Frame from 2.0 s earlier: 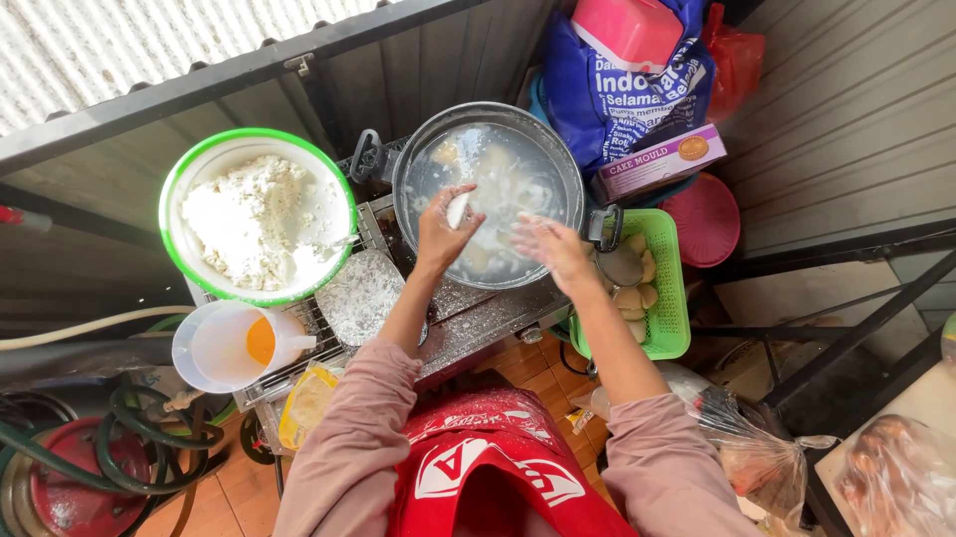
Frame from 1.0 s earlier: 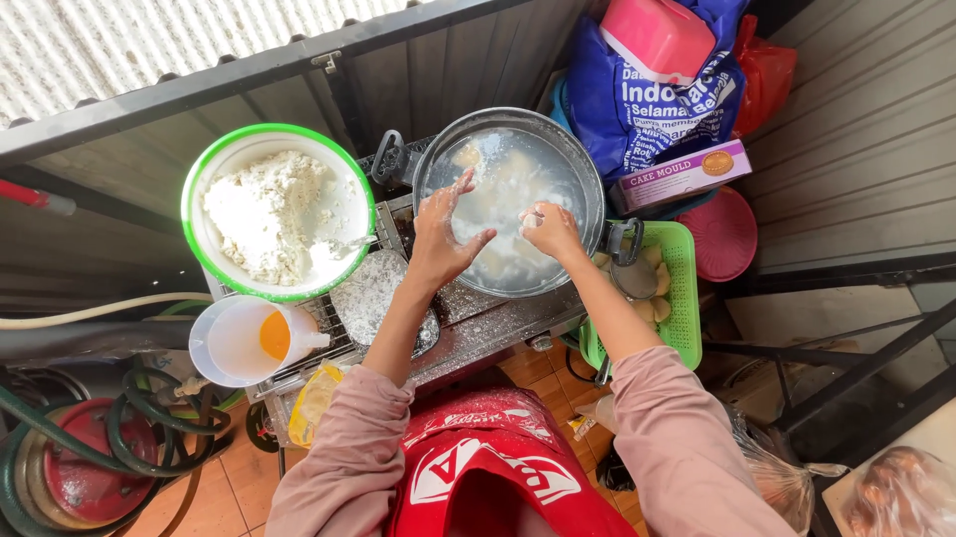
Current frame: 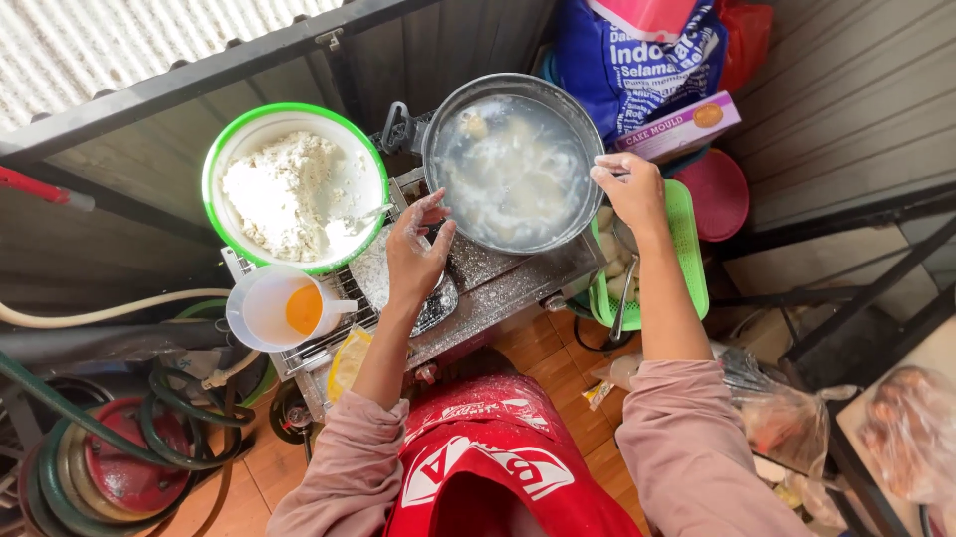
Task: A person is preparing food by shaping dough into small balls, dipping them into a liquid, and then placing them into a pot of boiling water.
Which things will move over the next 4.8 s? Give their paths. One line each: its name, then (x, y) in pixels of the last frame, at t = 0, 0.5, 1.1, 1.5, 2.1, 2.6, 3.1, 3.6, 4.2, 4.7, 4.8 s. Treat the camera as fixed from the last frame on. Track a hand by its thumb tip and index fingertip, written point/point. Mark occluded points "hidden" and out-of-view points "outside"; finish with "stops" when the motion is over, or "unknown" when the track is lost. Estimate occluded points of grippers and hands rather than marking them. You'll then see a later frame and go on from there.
left hand: (453, 224)/(442, 191) (461, 281)/(459, 254) (514, 276)/(511, 254) (495, 290)/(488, 267) (304, 337)/(284, 308) (254, 350)/(230, 327) (256, 344)/(236, 322) (254, 336)/(233, 313) (218, 313)/(198, 294) (218, 267)/(203, 251) (218, 265)/(205, 250)
right hand: (597, 170)/(598, 160) (653, 258)/(656, 252) (675, 278)/(679, 270) (639, 242)/(636, 224) (411, 314)/(404, 299) (355, 380)/(350, 373) (362, 362)/(366, 363) (355, 350)/(348, 343) (397, 280)/(392, 261) (360, 213)/(362, 215) (363, 208)/(366, 214)

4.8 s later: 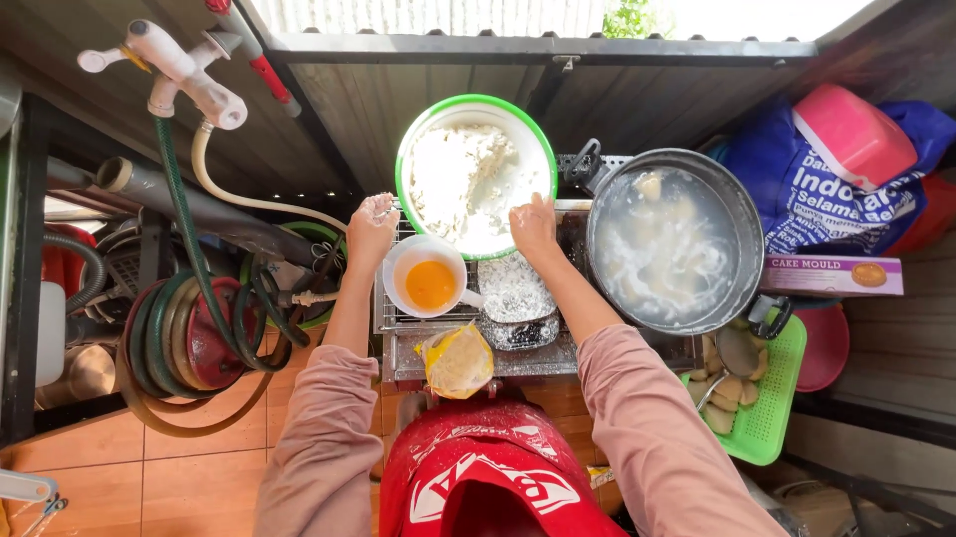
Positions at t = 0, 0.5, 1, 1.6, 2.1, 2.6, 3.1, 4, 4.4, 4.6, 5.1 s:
metal spoon: (505, 215) (526, 152) (526, 141) (511, 166) (521, 163) (520, 157) (502, 213) (512, 223) (527, 217) (529, 206) (528, 206)
small white dough piece: hidden hidden hidden hidden (514, 157) (513, 154) (487, 215) (489, 216) (508, 205) (510, 194) (507, 194)
left hand: (396, 214)/(389, 196) (405, 210)/(389, 182) (413, 208)/(391, 177) (413, 207)/(391, 174) (413, 207)/(391, 175) (413, 207)/(391, 176) (411, 207)/(390, 181) stops
right hand: (520, 216)/(518, 222) (545, 170)/(545, 172) (543, 163)/(543, 162) (531, 181)/(528, 184) (536, 176)/(537, 178) (536, 168)/(538, 170) (524, 219)/(527, 227) (532, 229)/(526, 229) (545, 227)/(542, 220) stops

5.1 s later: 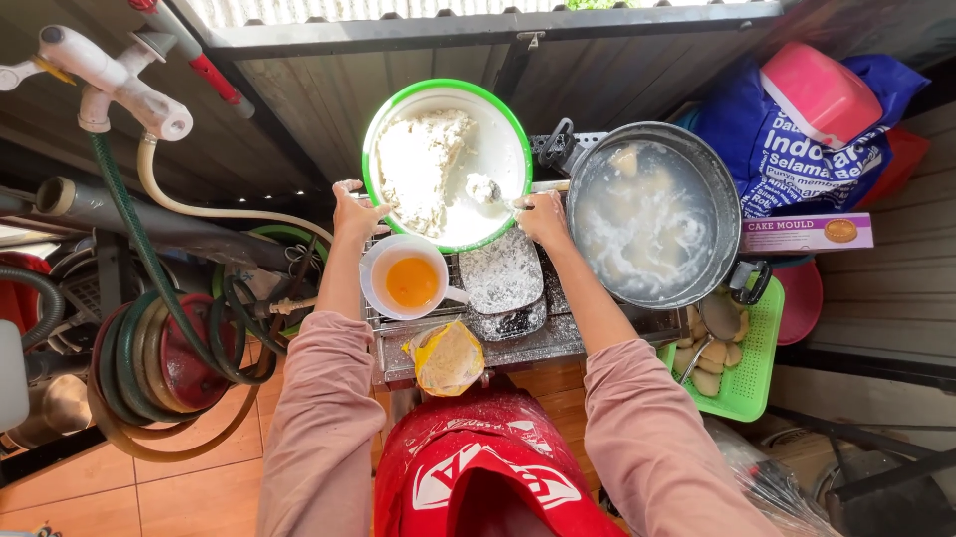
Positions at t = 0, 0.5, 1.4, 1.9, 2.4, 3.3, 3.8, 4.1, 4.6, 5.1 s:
metal spoon: (503, 198) (515, 226) (530, 288) (533, 288) (530, 287) (538, 279) (541, 266) (530, 254) (489, 217) (467, 220)
small white dough piece: (481, 188) (491, 205) (506, 270) (511, 273) (505, 276) stops
left hand: (384, 209)/(355, 188) (395, 229)/(378, 197) (497, 320)/(523, 284) (505, 305)/(524, 282) (503, 307)/(515, 281) (495, 302)/(519, 260) (488, 309)/(512, 258) (480, 303)/(499, 259) (419, 266)/(415, 266) (397, 277)/(384, 270)
right hand: (520, 214)/(518, 205) (527, 245)/(522, 230) (545, 283)/(546, 289) (548, 286)/(546, 288) (551, 286)/(549, 291) (557, 276)/(554, 279) (559, 269)/(555, 268) (553, 260)/(547, 258) (512, 223)/(504, 219) (485, 221)/(481, 217)

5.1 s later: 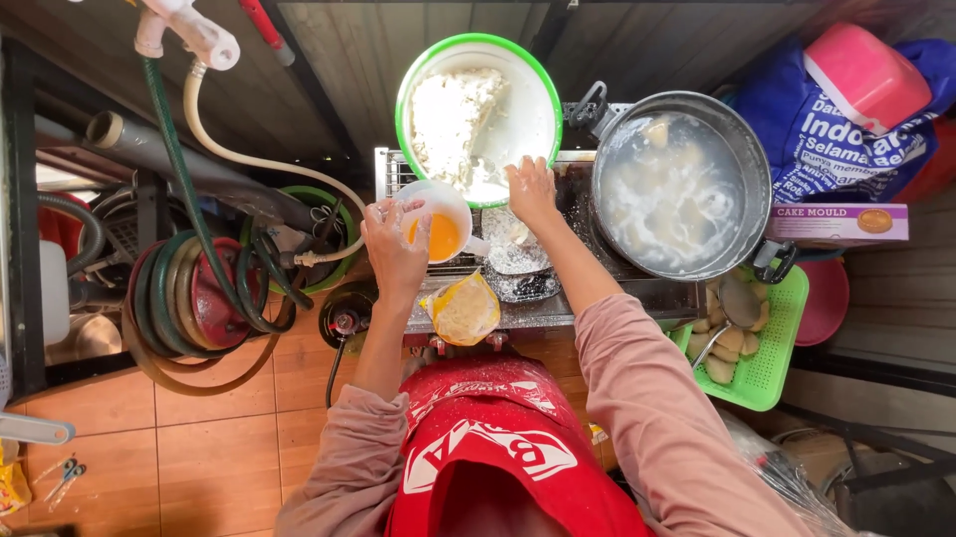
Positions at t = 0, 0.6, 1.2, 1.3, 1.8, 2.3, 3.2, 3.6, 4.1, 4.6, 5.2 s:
left hand: (427, 213)/(414, 207) (423, 217)/(418, 206) (417, 230)/(416, 215) stops
right hand: (514, 179)/(510, 176) (492, 275)/(483, 272) (455, 315)/(455, 313) (455, 313)/(457, 310) (501, 267)/(495, 257) (512, 245)/(510, 222) (535, 236)/(528, 230) (523, 228)/(529, 225) (531, 235)/(528, 225) (536, 225)/(529, 215) (535, 214)/(536, 204)

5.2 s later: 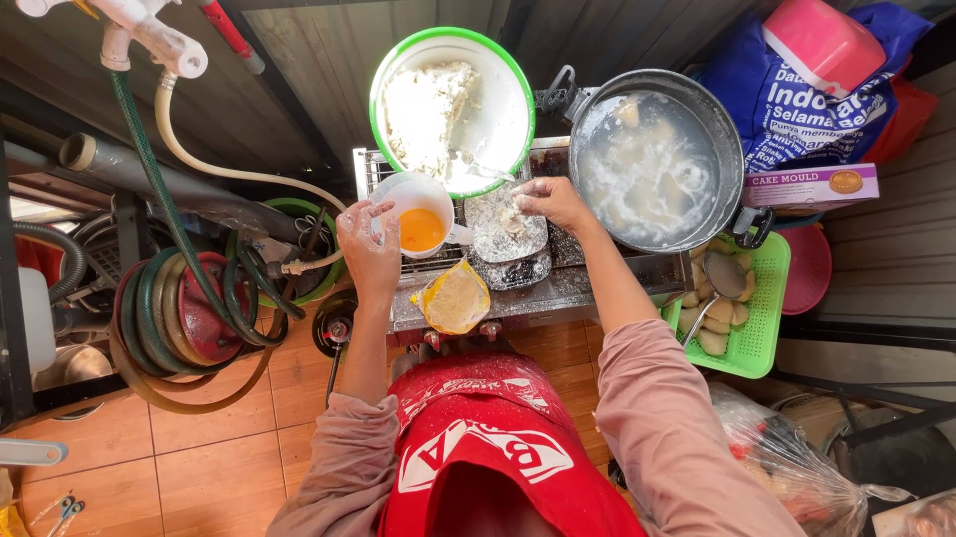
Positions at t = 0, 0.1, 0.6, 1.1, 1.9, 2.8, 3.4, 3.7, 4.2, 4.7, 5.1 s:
left hand: (394, 219)/(392, 204) (394, 218)/(391, 204) (389, 220)/(385, 207) (403, 219)/(401, 205) (398, 230)/(397, 215) (409, 218)/(406, 203) (413, 206)/(408, 193) stops
right hand: (513, 199)/(513, 190) (509, 179)/(509, 176) (468, 150)/(469, 121) (528, 214)/(525, 204) (444, 307)/(445, 304) (516, 233)/(490, 211) (515, 222)/(502, 213) (504, 230)/(502, 206) (504, 236)/(492, 209) (503, 231)/(488, 217) (491, 246)/(478, 237)

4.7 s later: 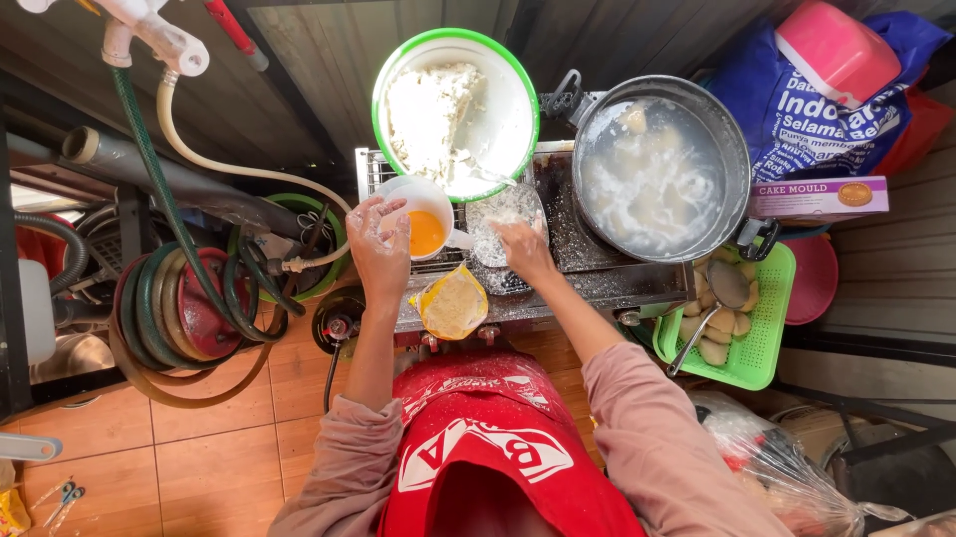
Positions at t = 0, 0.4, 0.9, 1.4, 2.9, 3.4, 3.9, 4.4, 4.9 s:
small white dough piece: (509, 230) (497, 242) (504, 215) (527, 209) (503, 220) (505, 222) (509, 224) stops
left hand: (405, 215)/(400, 202) (403, 213)/(400, 198) (407, 210)/(402, 195) (489, 208)/(498, 207) (490, 202)/(500, 198) (491, 194)/(507, 195) (497, 199)/(508, 205) (496, 197)/(514, 201) (500, 199)/(498, 183)
right hand: (502, 238)/(487, 223) (490, 252)/(477, 243) (500, 242)/(492, 211) (512, 221)/(524, 196) (509, 222)/(503, 207) (517, 220)/(503, 214) (517, 213)/(509, 207) (515, 211)/(509, 204) (505, 213)/(515, 182)

